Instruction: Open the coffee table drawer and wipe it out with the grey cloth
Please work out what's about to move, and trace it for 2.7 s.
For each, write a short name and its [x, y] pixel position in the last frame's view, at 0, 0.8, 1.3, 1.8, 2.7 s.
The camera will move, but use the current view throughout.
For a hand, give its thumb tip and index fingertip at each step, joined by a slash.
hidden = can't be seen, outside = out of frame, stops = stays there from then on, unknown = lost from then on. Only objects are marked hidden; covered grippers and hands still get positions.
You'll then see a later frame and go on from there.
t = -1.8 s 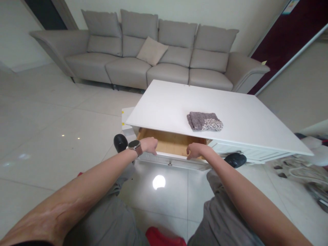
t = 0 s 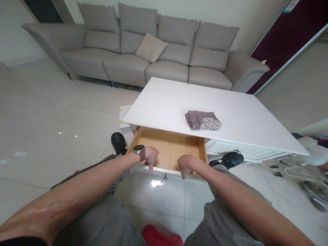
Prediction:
white-fronted wooden drawer: [169, 150] [167, 154] [165, 155] [166, 156] [162, 157]
left hand: [151, 177]/[148, 167] [147, 183]/[151, 173] [151, 177]/[152, 174] [161, 177]/[158, 175] [161, 178]/[162, 176]
right hand: [186, 180]/[186, 174] [185, 195]/[186, 183] [185, 191]/[187, 181] [183, 187]/[182, 173] [181, 161]/[177, 153]

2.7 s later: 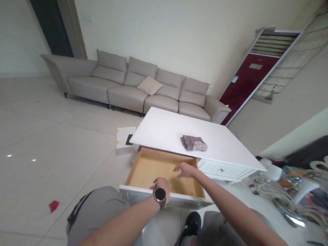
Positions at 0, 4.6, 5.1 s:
grey patterned cloth: [194, 143] [144, 174] [176, 165]
right hand: [180, 176]/[176, 170] [144, 180]/[138, 176] [176, 172]/[175, 163]

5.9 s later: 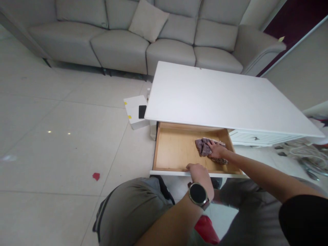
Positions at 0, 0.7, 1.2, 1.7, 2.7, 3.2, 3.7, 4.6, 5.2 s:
grey patterned cloth: [210, 149] [177, 140] [172, 140] [182, 143] [201, 151] [168, 146] [170, 155] [210, 157] [181, 157]
left hand: [198, 172]/[200, 172] [199, 174]/[198, 175] [199, 172]/[198, 175] [199, 173]/[199, 177] [199, 174]/[199, 176] [210, 177]/[207, 174] [212, 179]/[210, 177] [211, 179]/[209, 172] [211, 179]/[209, 173]
right hand: [208, 156]/[206, 143] [177, 149]/[173, 138] [174, 148]/[169, 137] unknown

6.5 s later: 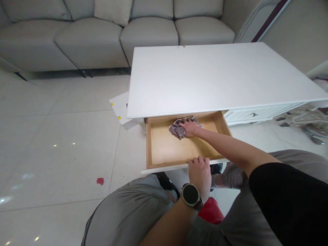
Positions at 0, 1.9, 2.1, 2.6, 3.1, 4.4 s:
grey patterned cloth: [184, 127] [161, 140] [165, 138] [206, 132] [210, 143] [165, 151]
right hand: [184, 135]/[179, 125] [161, 150]/[152, 139] [167, 148]/[160, 136] [205, 141]/[203, 126] [214, 152]/[203, 136] [166, 160]/[157, 155]

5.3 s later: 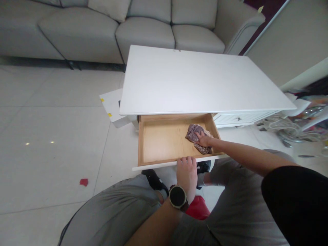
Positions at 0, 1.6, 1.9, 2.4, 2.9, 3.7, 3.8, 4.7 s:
grey patterned cloth: [199, 138] [156, 122] [183, 121] [190, 121] [155, 123] [196, 126] [202, 124] [217, 144]
right hand: [193, 142]/[195, 131] [153, 125]/[149, 125] [183, 124]/[178, 122] [185, 124]/[183, 121] [147, 123]/[145, 123] [194, 128]/[189, 128] [199, 128]/[194, 128] [209, 150]/[206, 148]

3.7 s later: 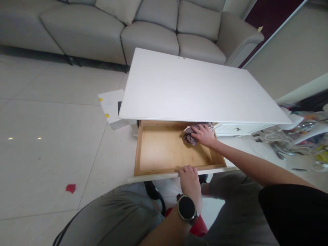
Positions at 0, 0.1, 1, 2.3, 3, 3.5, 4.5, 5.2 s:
grey patterned cloth: [197, 134] [203, 133] [216, 154] [201, 139] [177, 133] [144, 134] [143, 154] [146, 139]
left hand: [193, 174]/[192, 173] [193, 174]/[192, 173] [192, 175]/[192, 173] [192, 175]/[192, 173] [194, 175]/[193, 171] [195, 180]/[198, 170] unknown
right hand: [195, 136]/[190, 136] [199, 137]/[194, 136] [208, 160]/[204, 157] [204, 143]/[200, 137] [177, 141]/[176, 131] [142, 133]/[143, 123] [144, 163]/[140, 147] [152, 146]/[141, 135]

